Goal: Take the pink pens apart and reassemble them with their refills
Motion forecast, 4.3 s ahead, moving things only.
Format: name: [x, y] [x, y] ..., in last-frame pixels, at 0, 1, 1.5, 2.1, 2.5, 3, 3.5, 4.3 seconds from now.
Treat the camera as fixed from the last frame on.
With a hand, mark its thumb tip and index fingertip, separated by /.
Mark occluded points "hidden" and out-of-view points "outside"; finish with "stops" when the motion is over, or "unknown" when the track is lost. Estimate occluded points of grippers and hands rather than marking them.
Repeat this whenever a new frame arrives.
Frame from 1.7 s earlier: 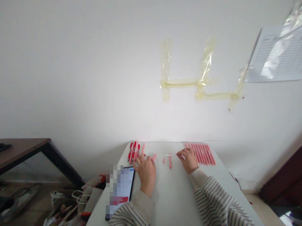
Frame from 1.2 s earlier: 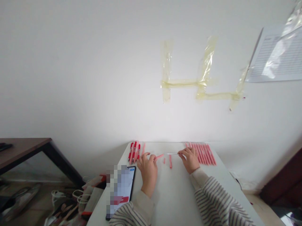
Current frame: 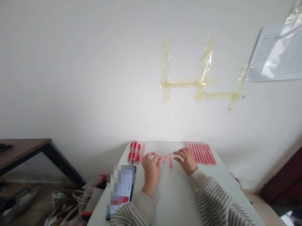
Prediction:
pink pen front barrel: [162, 159] [164, 161] [160, 158] [155, 159] [155, 159] [157, 160] [156, 159] [154, 159]
white pen refill: [168, 156] [171, 157] [166, 154] [157, 153] [157, 153] [158, 153] [157, 153] [155, 153]
left hand: [160, 159]/[161, 158] [160, 161]/[162, 160] [156, 160]/[157, 159] [153, 161]/[153, 162] [153, 163]/[152, 162] [156, 162]/[155, 159] [154, 162]/[154, 161] [153, 161]/[150, 161]

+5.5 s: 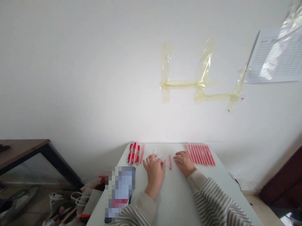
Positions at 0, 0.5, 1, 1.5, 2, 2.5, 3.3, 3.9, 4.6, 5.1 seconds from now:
small pink pen plunger: [164, 161] [159, 159] [157, 158] [157, 158] [160, 159] [166, 162] stops
left hand: [163, 162]/[163, 164] [156, 162]/[157, 161] [154, 161]/[154, 159] [153, 160]/[154, 159] [157, 161]/[158, 160] [163, 162]/[164, 162] [163, 164]/[164, 165] [165, 163]/[166, 164] stops
right hand: [176, 160]/[173, 159] [169, 159]/[166, 159] [166, 160]/[164, 162] [165, 161]/[164, 162] [169, 157]/[168, 158] [174, 160]/[173, 161] [173, 161]/[171, 161] stops

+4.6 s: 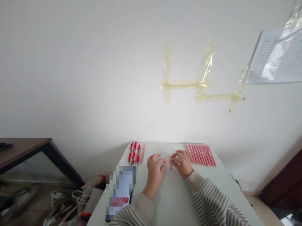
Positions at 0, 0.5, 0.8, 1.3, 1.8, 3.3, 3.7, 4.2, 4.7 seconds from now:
pink pen rear barrel: [171, 162] [171, 162] [171, 162] [170, 164] [172, 158] [173, 155] stops
small pink pen plunger: [168, 163] [167, 163] [166, 163] [161, 162] [163, 161] hidden hidden hidden hidden
left hand: [165, 163]/[166, 163] [166, 163]/[167, 163] [165, 163]/[166, 163] [160, 162]/[161, 162] [161, 163]/[162, 162] [159, 162]/[160, 160] [155, 164]/[155, 158] [154, 162]/[153, 161] [153, 161]/[152, 162]
right hand: [171, 162]/[170, 162] [171, 161]/[170, 161] [172, 160]/[169, 158] [174, 161]/[170, 162] [174, 158]/[172, 157] [174, 157]/[172, 155] [175, 156]/[174, 155] [175, 156]/[174, 156] [176, 156]/[174, 154]

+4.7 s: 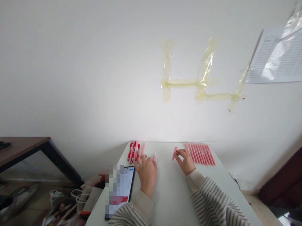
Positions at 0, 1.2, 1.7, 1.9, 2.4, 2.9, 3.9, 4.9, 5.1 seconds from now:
pink pen front barrel: [154, 159] [158, 158] [159, 159] [159, 158] [161, 159] [162, 159] stops
white pen refill: [155, 153] [165, 154] [166, 156] [166, 155] hidden hidden hidden hidden hidden
left hand: [153, 160]/[151, 161] [155, 159]/[157, 158] [156, 160]/[158, 159] [156, 160]/[158, 158] [158, 159]/[160, 159] [159, 159]/[159, 159] stops

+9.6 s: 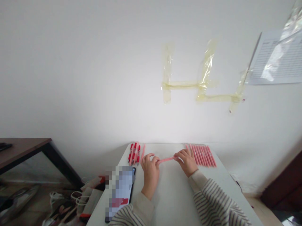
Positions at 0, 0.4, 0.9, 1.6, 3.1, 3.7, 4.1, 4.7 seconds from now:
pink pen front barrel: [162, 161] [162, 161] [163, 162] [162, 161] [163, 161] [163, 162] [164, 162] [178, 161]
pink pen rear barrel: [172, 158] [172, 158] [173, 159] [173, 157] [174, 158] [174, 158] [176, 156] [186, 152]
left hand: [158, 161]/[160, 161] [158, 161]/[159, 161] [160, 162]/[160, 164] [157, 161]/[159, 162] [159, 161]/[159, 163] [160, 162]/[160, 163] [163, 162]/[162, 161] [163, 167]/[165, 163]
right hand: [175, 158]/[174, 157] [175, 157]/[174, 157] [176, 157]/[175, 158] [176, 157]/[174, 154] [177, 158]/[177, 156] [176, 157]/[176, 155] [177, 156]/[178, 154] [188, 148]/[188, 148]

